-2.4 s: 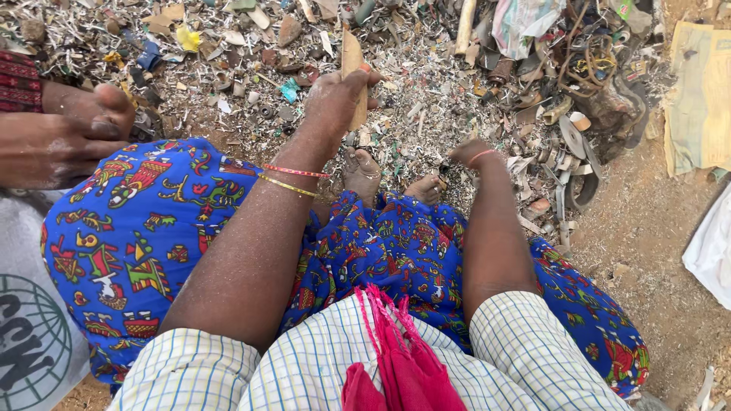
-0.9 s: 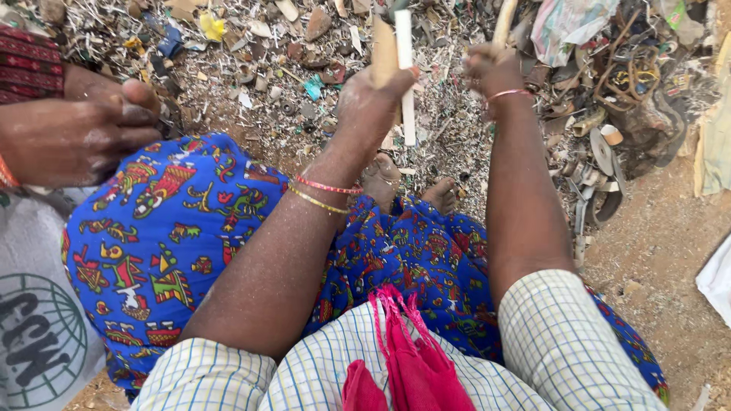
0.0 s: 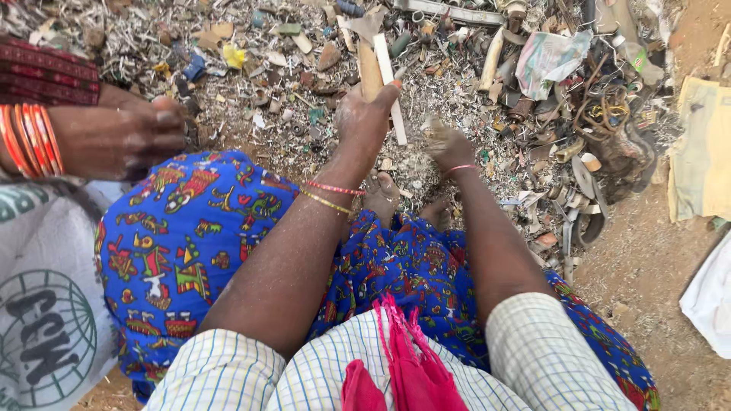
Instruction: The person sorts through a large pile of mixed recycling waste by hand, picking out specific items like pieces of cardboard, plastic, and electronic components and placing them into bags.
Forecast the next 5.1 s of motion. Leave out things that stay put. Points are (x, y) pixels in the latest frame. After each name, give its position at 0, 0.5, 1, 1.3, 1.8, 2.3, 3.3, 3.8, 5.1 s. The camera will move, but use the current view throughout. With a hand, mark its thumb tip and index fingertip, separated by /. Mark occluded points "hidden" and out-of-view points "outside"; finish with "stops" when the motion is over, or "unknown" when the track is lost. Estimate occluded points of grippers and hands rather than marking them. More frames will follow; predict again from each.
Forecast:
tan flat plastic piece: (370, 73) (390, 88) (398, 94) (366, 49) (333, 43) (348, 50) (384, 59) (385, 56) (392, 66)
white plastic strip: (391, 89) (403, 111) (408, 118) hidden hidden hidden hidden hidden hidden
patterned beige plastic strip: (433, 126) (511, 132) (452, 130) (403, 86) (391, 76) (400, 81) (412, 73) (412, 75) (416, 82)
left hand: (397, 86)/(389, 101) (410, 105)/(398, 111) (420, 109)/(400, 121) (401, 51)/(390, 63) (375, 34)/(362, 48) (385, 39)/(380, 54) (419, 65)/(398, 79) (415, 64)/(401, 74) (423, 77)/(407, 83)
right hand: (432, 152)/(444, 124) (497, 140)/(507, 136) (463, 123)/(462, 109) (438, 88)/(444, 78) (364, 159)/(379, 105) (477, 149)/(478, 134) (435, 114)/(434, 97) (421, 145)/(420, 133) (497, 163)/(507, 138)

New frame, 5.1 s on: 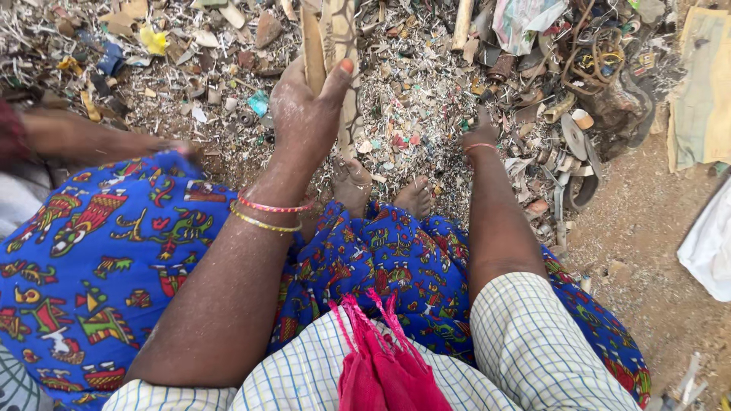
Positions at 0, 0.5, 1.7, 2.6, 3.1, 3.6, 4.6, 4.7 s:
patterned beige plastic strip: (345, 66) (343, 61) (342, 66) (342, 66) (340, 60) (339, 50) stops
right hand: (471, 134)/(480, 105) (370, 132)/(359, 118) (408, 152)/(391, 126) (396, 208)/(385, 205) (361, 167)/(361, 154) (434, 147)/(435, 127) (371, 129)/(369, 113) (368, 139)/(371, 125)

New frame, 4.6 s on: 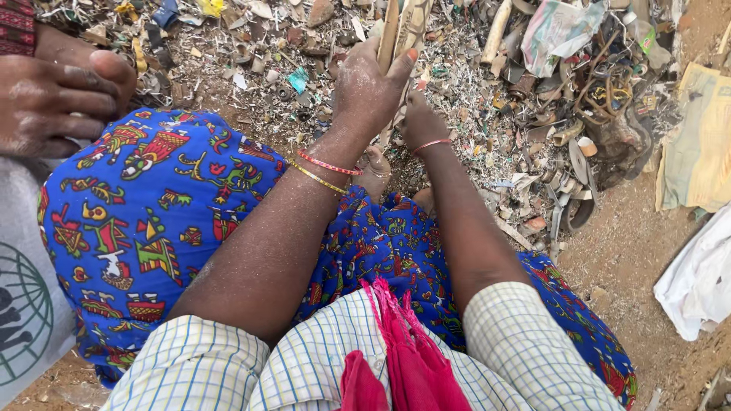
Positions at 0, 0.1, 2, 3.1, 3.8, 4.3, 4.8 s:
tan flat plastic piece: (388, 37) (390, 37) hidden (283, 5) outside (366, 31) (372, 68)
patterned beige plastic strip: (411, 37) (412, 38) (377, 21) (362, 24) (364, 6) (392, 23) (386, 102)
small dark scrap piece: hidden hidden hidden hidden hidden (434, 106) (493, 135)
left hand: (414, 53)/(390, 48) (416, 54)/(392, 47) outside outside/(311, 9) outside (395, 46)/(350, 49) (394, 89)/(349, 72)
right hand: (404, 123)/(405, 107) (398, 132)/(403, 119) (417, 137)/(426, 134) (340, 83)/(335, 71) (427, 130)/(428, 120) (410, 129)/(426, 117) (468, 142)/(458, 117)

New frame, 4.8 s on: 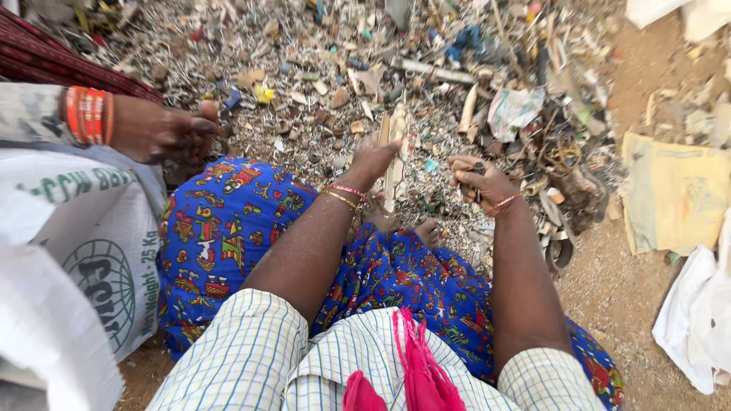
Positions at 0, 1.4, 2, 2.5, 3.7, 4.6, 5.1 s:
tan flat plastic piece: (384, 131) (381, 144) (355, 132) hidden hidden hidden hidden
patterned beige plastic strip: (395, 154) (399, 167) (382, 143) hidden hidden hidden hidden
small dark scrap piece: (477, 170) (413, 171) (272, 175) hidden hidden hidden hidden
left hand: (400, 143)/(366, 136) (396, 145)/(403, 164) (384, 147)/(388, 149) unknown
right hand: (458, 175)/(450, 161) (425, 147)/(420, 137) (399, 190)/(409, 136) (542, 179)/(535, 158) (431, 208)/(427, 193) (390, 94)/(396, 70) (364, 78)/(372, 53)

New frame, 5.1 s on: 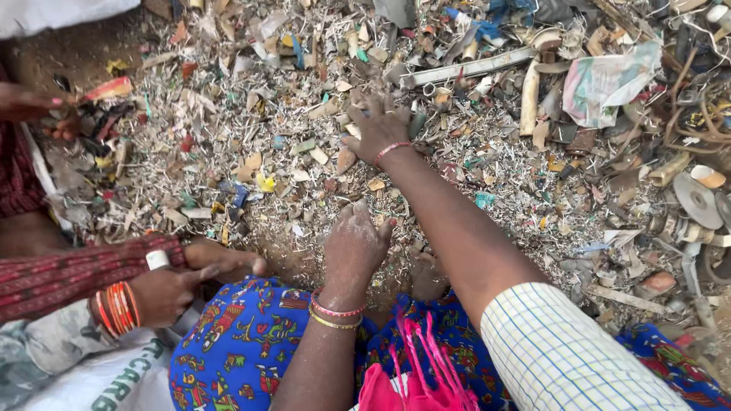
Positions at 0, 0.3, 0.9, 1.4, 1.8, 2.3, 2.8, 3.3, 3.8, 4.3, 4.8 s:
gray rectangular plastic piece: hidden hidden hidden hidden (357, 249) (357, 249) (357, 249) (396, 229) (415, 224) (422, 203) (414, 202)
left hand: (394, 220)/(363, 210) (398, 225)/(374, 217) (438, 248)/(430, 218) (450, 265)/(454, 228) (446, 259)/(453, 231) (360, 190)/(360, 173) (365, 197)/(365, 179) (425, 230)/(424, 225) (422, 200)/(411, 198) (408, 197)/(395, 205) (406, 197)/(394, 200)
right hand: (345, 143)/(348, 108) (394, 188)/(391, 159) (425, 222)/(423, 207) (391, 225)/(390, 197) (473, 195)/(483, 175) (479, 209)/(472, 197) (438, 206)/(430, 192) (465, 201)/(469, 193) (522, 177)/(518, 168) (424, 222)/(415, 200) (508, 207)/(504, 191)

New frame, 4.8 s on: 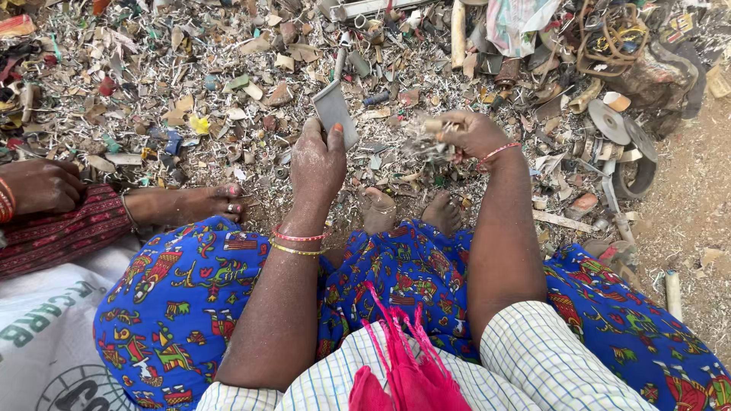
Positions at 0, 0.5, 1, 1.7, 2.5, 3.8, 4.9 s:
gray rectangular plastic piece: (335, 115) (335, 114) (332, 118) (320, 108) stops
left hand: (336, 125)/(325, 132) (337, 126)/(326, 135) (333, 135)/(321, 119) (363, 127)/(354, 142) (354, 117)/(340, 125) (354, 120)/(342, 137) (359, 123)/(344, 130)
right hand: (441, 138)/(437, 123) (446, 135)/(451, 116) (371, 163)/(369, 152) (372, 134)/(361, 115) (380, 113)/(380, 88) (399, 185)/(389, 161) (419, 150)/(417, 115)

